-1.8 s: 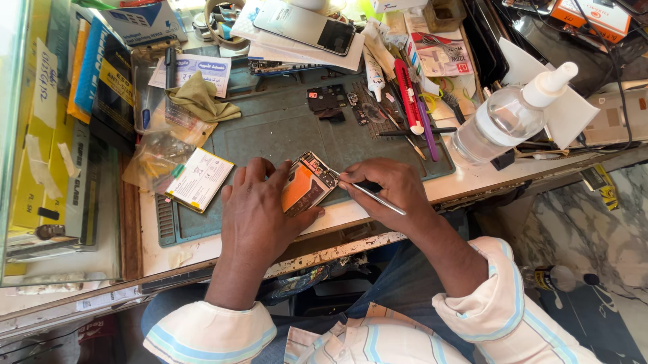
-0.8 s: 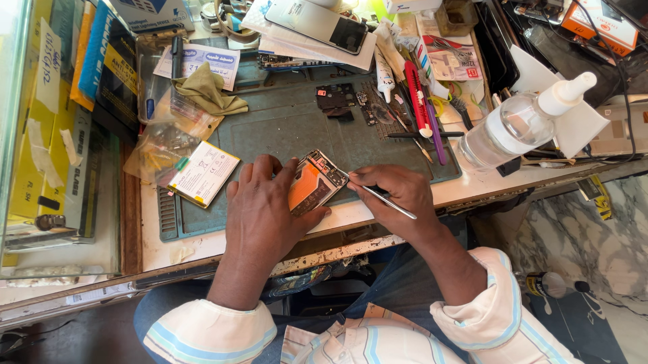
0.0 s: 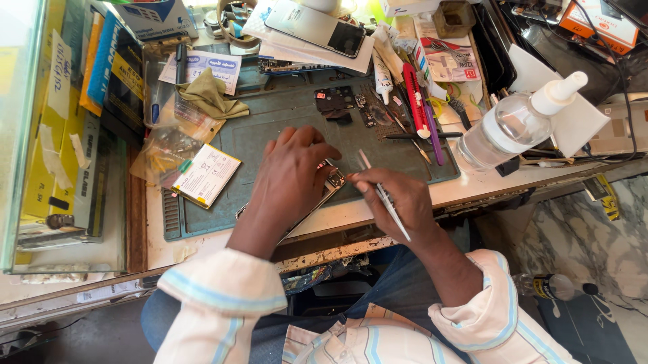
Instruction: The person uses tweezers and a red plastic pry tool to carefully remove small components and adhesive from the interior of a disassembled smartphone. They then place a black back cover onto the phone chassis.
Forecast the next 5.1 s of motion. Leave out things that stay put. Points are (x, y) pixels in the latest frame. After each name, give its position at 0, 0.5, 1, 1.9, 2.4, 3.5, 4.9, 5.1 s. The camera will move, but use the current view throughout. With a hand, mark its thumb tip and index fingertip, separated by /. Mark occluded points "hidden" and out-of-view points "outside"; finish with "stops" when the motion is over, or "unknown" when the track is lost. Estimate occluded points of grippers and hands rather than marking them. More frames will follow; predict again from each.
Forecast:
metal tweezers: (385, 196) (370, 206) stops
left hand: (331, 171)/(335, 158) (332, 168)/(331, 163) (328, 161)/(327, 159) (319, 149)/(318, 146) (313, 138)/(312, 139) (298, 122)/(304, 126) (259, 108)/(267, 114) (254, 107)/(263, 111)
right hand: (357, 185)/(356, 177) (350, 195)/(351, 188) stops

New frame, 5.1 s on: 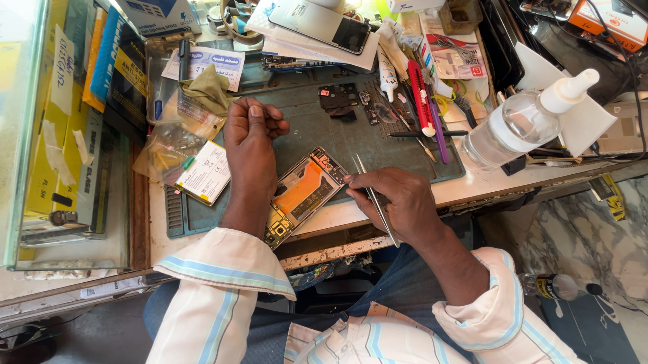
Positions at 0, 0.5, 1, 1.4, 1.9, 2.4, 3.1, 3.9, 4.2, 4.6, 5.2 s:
metal tweezers: (376, 201) (376, 201) (374, 201) (373, 201) (369, 193) (367, 193) (417, 170) (396, 179) (391, 184) (386, 187) (388, 181)
left hand: (255, 104)/(264, 109) (232, 104)/(240, 105) (245, 100)/(249, 104) (267, 104)/(269, 108) (346, 309)/(346, 302) (344, 319)/(355, 307) (317, 223)/(279, 164) (306, 222)/(280, 166) stops
right hand: (349, 193)/(353, 182) (348, 194)/(353, 183) (348, 194)/(353, 184) (349, 193)/(354, 185) (344, 190)/(350, 178) (340, 189)/(347, 179) (387, 167)/(376, 144) (362, 180)/(364, 173) (357, 182)/(361, 172) (356, 182)/(361, 174) (354, 178)/(358, 171)

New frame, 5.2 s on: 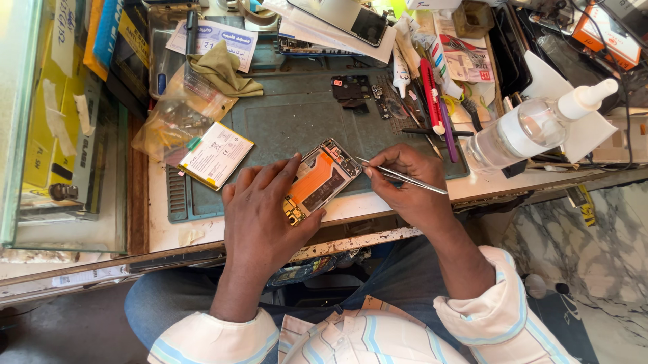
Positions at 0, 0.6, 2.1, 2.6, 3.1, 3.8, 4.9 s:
metal tweezers: (402, 177) (385, 157) (378, 154) stops
right hand: (367, 172)/(373, 165) (355, 155)/(358, 147) (349, 151)/(351, 146) stops

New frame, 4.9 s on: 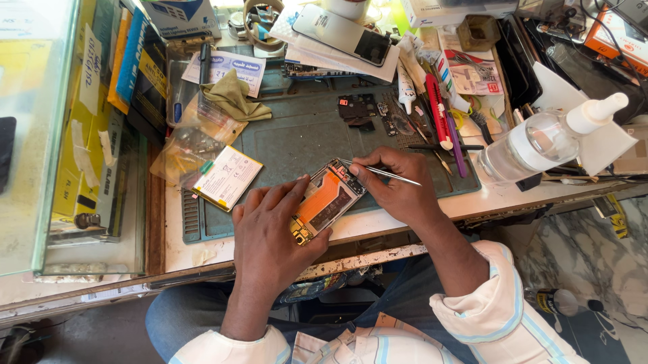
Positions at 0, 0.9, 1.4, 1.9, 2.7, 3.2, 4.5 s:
metal tweezers: (382, 173) (378, 180) (378, 175) (389, 170) (410, 234) (406, 224) (428, 165)
open smartphone chassis with orange ribbon cable: (319, 201) (319, 201) (320, 202) (321, 203) (316, 217) (316, 217) (328, 205)
left hand: (325, 236)/(302, 175) (325, 235)/(303, 175) (325, 237)/(304, 176) (329, 236)/(300, 178) (368, 276)/(355, 282) (396, 339)/(381, 334) (342, 244)/(312, 177)
right hand: (353, 170)/(356, 167) (352, 173)/(356, 168) (349, 173)/(355, 169) (357, 168)/(362, 166) (393, 267)/(392, 253) (390, 247)/(388, 234) (404, 165)/(399, 157)

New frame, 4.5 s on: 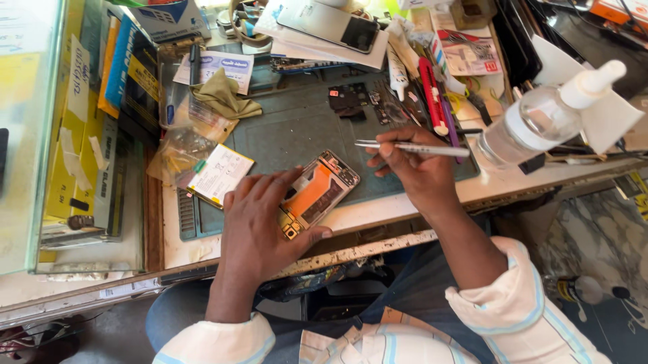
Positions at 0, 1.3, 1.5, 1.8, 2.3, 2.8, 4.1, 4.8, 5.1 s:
metal tweezers: (412, 148) (395, 157) (394, 158) (393, 161) (394, 162) (397, 152) (394, 160) (392, 167) (393, 167)
left hand: (327, 232)/(294, 168) (315, 225)/(302, 169) stops
right hand: (387, 149)/(383, 141) (364, 161)/(360, 153) (364, 161)/(360, 155) (360, 163)/(360, 153) (363, 162)/(361, 155) (363, 157)/(362, 143) (358, 162)/(361, 157) (357, 165)/(357, 159) (355, 165)/(359, 162)

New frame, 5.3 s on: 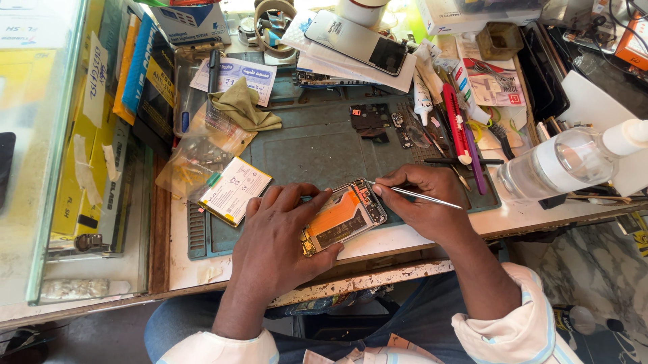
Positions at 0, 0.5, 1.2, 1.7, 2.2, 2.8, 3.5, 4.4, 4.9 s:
metal tweezers: (414, 195) (414, 194) (412, 191) (425, 202) (454, 251) (444, 212) (459, 250) (443, 193) (416, 191)
left hand: (337, 250)/(325, 192) (334, 250)/(323, 195) (365, 232)/(357, 206) (373, 248)/(363, 238) outside/(282, 324) outside/(294, 338) (333, 315)/(267, 298) (338, 279)/(302, 205) (352, 263)/(332, 194)
right hand: (378, 190)/(381, 187) (378, 187)/(381, 184) (392, 202)/(382, 190) (403, 213)/(400, 207) (427, 246)/(416, 222) (422, 205)/(424, 189) (442, 235)/(429, 216) (416, 182)/(408, 163) (382, 191)/(381, 181)

